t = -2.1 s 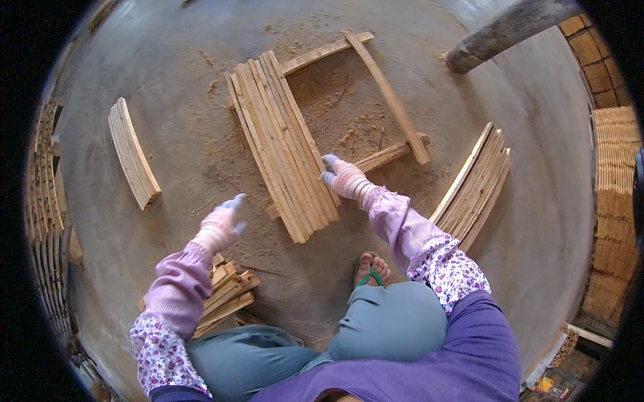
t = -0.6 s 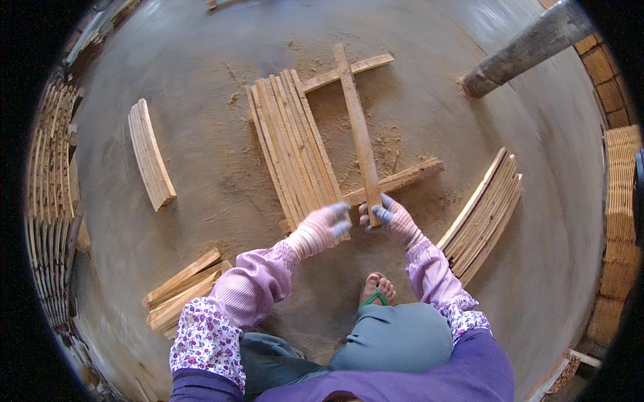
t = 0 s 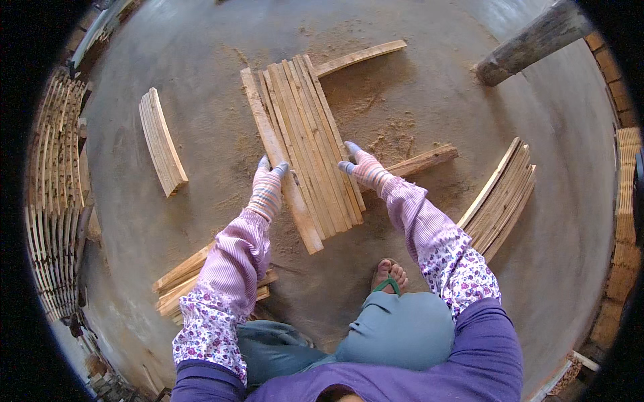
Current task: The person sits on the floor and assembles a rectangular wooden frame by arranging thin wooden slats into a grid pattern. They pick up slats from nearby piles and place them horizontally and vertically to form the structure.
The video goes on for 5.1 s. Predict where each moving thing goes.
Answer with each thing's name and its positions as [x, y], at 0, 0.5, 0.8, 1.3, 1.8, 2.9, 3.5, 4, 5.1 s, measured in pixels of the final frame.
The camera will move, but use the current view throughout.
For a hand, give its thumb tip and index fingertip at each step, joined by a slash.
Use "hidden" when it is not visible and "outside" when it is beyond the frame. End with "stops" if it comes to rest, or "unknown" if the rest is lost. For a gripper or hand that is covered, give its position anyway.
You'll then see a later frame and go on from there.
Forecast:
wide flat wooden slat: [279, 161] [279, 162] [291, 158] [392, 158] [481, 178] hidden hidden hidden hidden
light wooden slat: [336, 131] [350, 129] [352, 128] [353, 117] [368, 129] [239, 141] [179, 300] hidden hidden
neat bundle of wooden slats: [310, 149] [310, 149] [310, 149] [310, 149] [310, 149] [310, 149] [310, 149] [303, 145] [338, 129]
left hand: [283, 161]/[280, 152] [284, 166]/[282, 157] [298, 164]/[294, 153] [383, 185]/[369, 163] [368, 154]/[345, 128] [239, 146]/[232, 135] [179, 295]/[179, 294] [205, 249]/[192, 229] [329, 135]/[337, 141]
right hand: [341, 161]/[346, 143] [362, 156]/[355, 148] [368, 151]/[372, 140] [388, 166]/[382, 163] [475, 171]/[480, 175] [470, 165]/[480, 148] [295, 184]/[314, 134] [287, 165]/[306, 122] [350, 121]/[339, 109]

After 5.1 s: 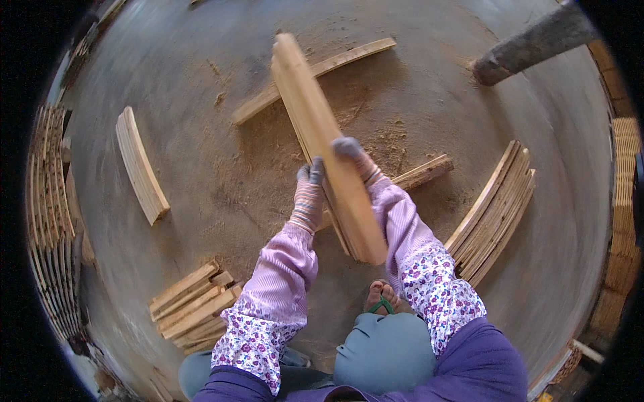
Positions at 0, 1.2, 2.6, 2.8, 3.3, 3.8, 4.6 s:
neat bundle of wooden slats: [326, 149] [259, 140] [160, 145] stops
wooden slat with dark bark: hidden hidden [307, 87] [328, 108] [328, 155] [242, 190] hidden
pale thin wooden slat: [317, 70] [317, 70] [358, 81] [371, 102] [376, 149] [371, 151] [472, 176]
left hand: [316, 158]/[325, 161] [265, 204]/[246, 178] [170, 191]/[148, 185] [173, 184]/[153, 172] [335, 222]/[333, 207] [195, 278]/[197, 266] [280, 241]/[281, 210]
right hand: [338, 143]/[326, 127] [279, 174]/[287, 151] [290, 126]/[307, 110] [326, 144]/[346, 121] [359, 196]/[360, 191] [382, 195]/[376, 182] [457, 210]/[468, 200]

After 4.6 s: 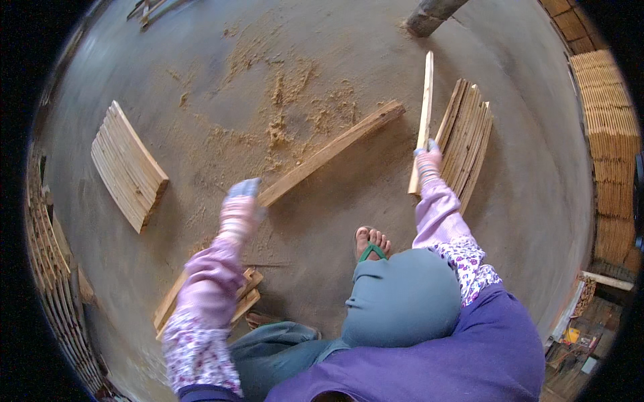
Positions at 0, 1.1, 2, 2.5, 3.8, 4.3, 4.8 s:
pale thin wooden slat: [425, 121] [365, 104] [377, 109] [389, 110] [127, 122] hidden hidden
rough-edged wooden slat: [330, 151] [272, 150] [380, 118] [391, 124] [145, 114] hidden hidden
plain wooden slat: [332, 156] [332, 156] [378, 120] [383, 128] [140, 123] hidden hidden
loose bundle of wooden slats: [209, 301] [209, 301] [209, 301] [209, 301] [209, 301] [209, 301] [204, 316]
left hand: [257, 211]/[251, 181] [284, 218]/[271, 207] [337, 190]/[334, 172] [354, 189]/[351, 183] [199, 348]/[192, 346] [219, 342]/[238, 329] [207, 329]/[220, 323]
right hand: [415, 147]/[423, 137] [370, 179]/[380, 162] [351, 181]/[372, 159] [370, 179]/[358, 172] [163, 143]/[177, 131] [149, 185]/[149, 166] [193, 312]/[194, 287]

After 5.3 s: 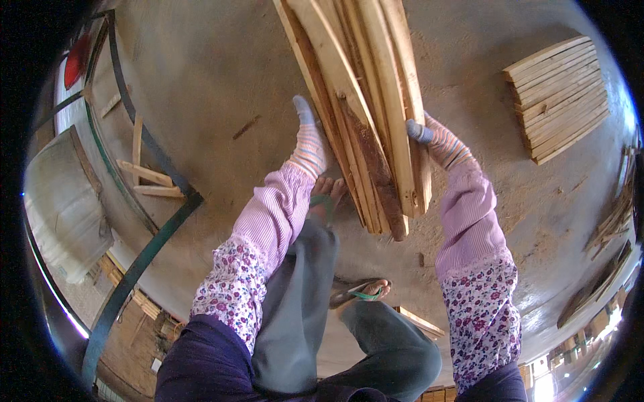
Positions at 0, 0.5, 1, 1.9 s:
wooden slat with dark bark: [357, 116] [390, 192] hidden hidden
loose bundle of wooden slats: [362, 100] [402, 170] hidden hidden
left hand: [298, 96]/[338, 100] [390, 212]/[377, 178] unknown
right hand: [408, 124]/[400, 105] [418, 242]/[426, 180] unknown

